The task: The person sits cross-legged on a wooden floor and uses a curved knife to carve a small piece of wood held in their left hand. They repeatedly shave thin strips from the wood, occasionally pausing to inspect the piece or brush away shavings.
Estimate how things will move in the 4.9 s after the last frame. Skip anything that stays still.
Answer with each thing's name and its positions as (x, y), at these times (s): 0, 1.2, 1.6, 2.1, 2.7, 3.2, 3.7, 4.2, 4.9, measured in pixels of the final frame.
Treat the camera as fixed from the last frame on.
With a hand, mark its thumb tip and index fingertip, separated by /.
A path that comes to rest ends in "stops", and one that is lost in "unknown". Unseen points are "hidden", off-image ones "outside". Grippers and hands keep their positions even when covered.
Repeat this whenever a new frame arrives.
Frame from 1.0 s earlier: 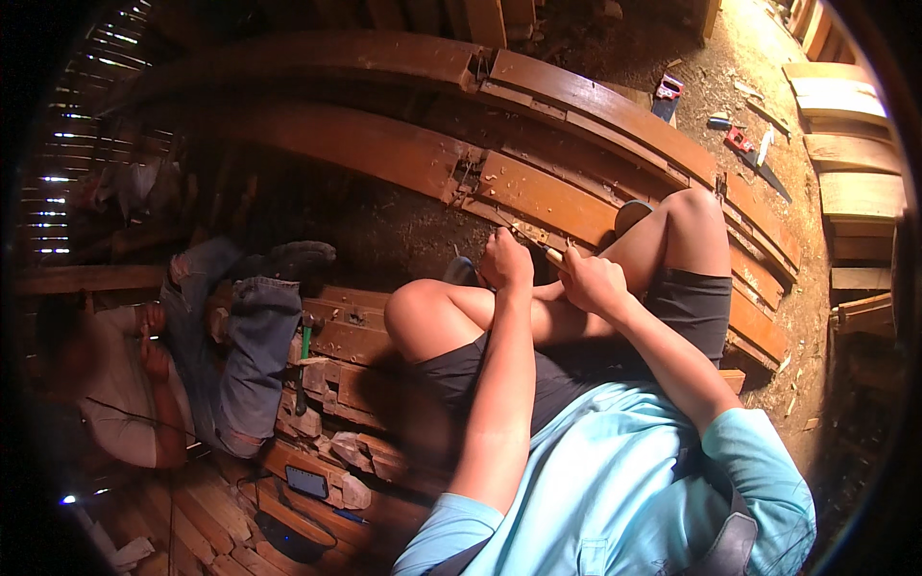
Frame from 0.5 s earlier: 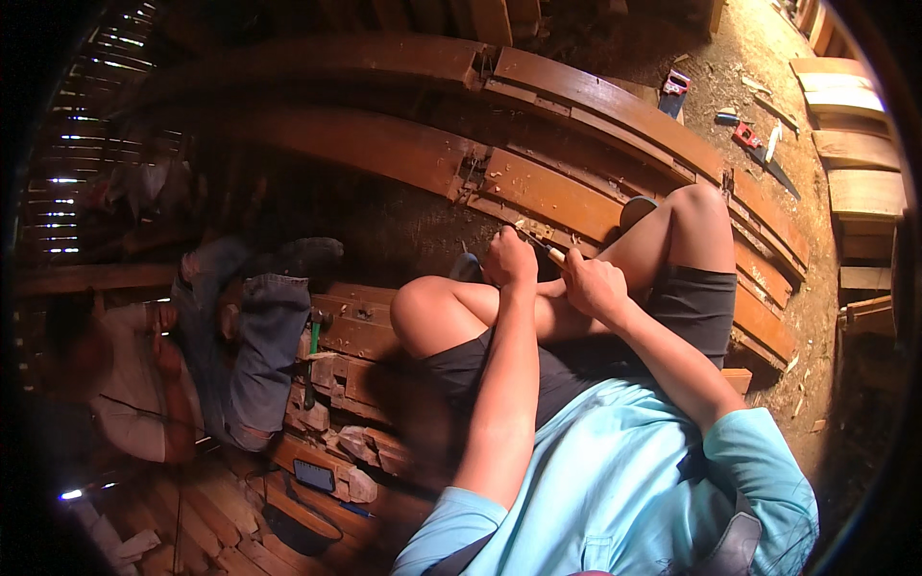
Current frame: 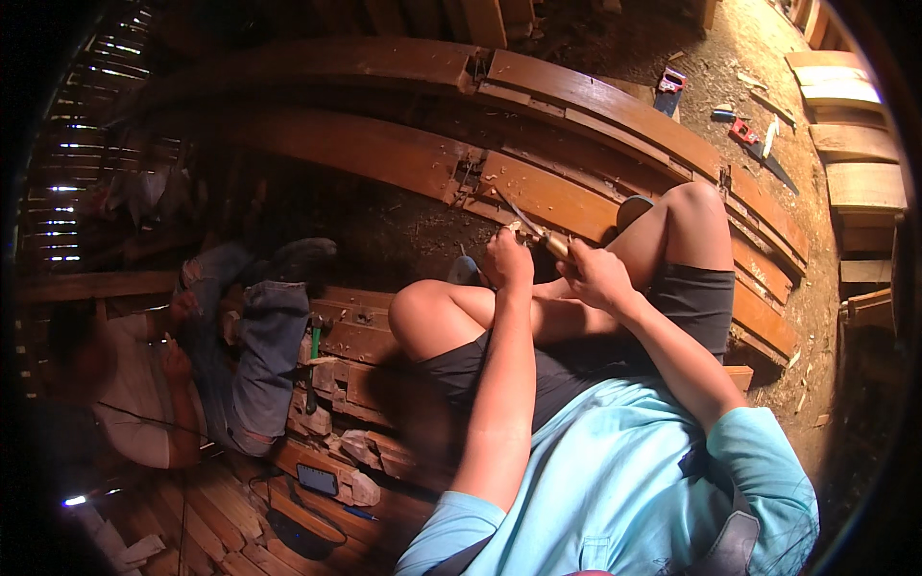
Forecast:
curved knife with wooden handle: (539, 233) (541, 243) (565, 213) (544, 220) (544, 238) (549, 250) (555, 225) (552, 188) (546, 201)
right hand: (564, 265)/(575, 250) (564, 270)/(576, 270) (567, 249)/(577, 241) (556, 255)/(568, 259) (564, 264)/(578, 263) (577, 275)/(586, 268) (573, 253)/(584, 248) (564, 246)/(578, 232) (562, 243)/(579, 234)

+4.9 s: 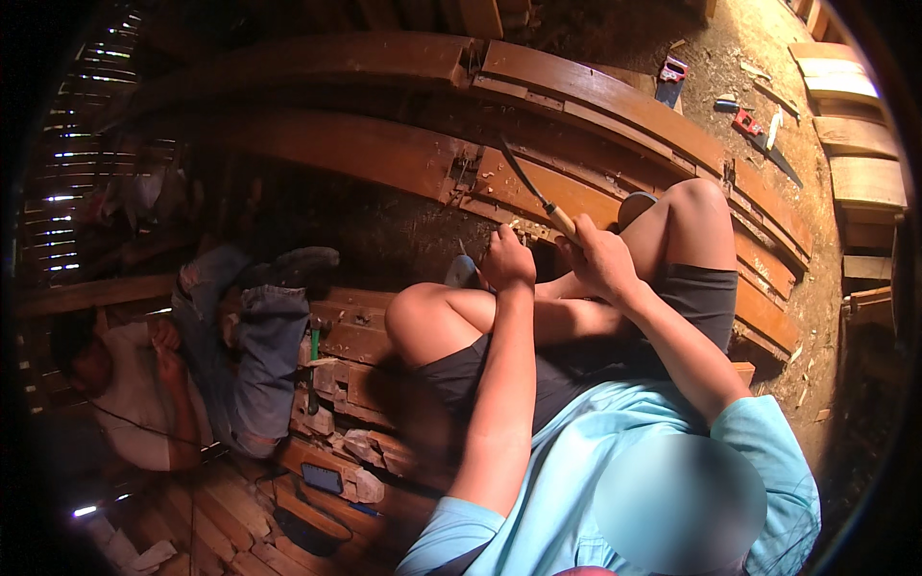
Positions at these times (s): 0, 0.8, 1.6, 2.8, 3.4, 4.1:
curved knife with wooden handle: (543, 202) (546, 223) (556, 222) (524, 242) (516, 252) (533, 239)
small pale piece of wood: (513, 223) (506, 218) (518, 250) (478, 258) (467, 246) (483, 236)
left hand: (508, 239)/(507, 236) (502, 229)/(501, 228) (502, 264)/(508, 261) (485, 267)/(488, 263) (464, 257)/(475, 255) (484, 245)/(486, 244)
right hand: (561, 245)/(578, 235) (568, 253)/(582, 249) (545, 254)/(557, 250) (541, 268)/(555, 257) (543, 269)/(555, 257) (553, 250)/(568, 242)

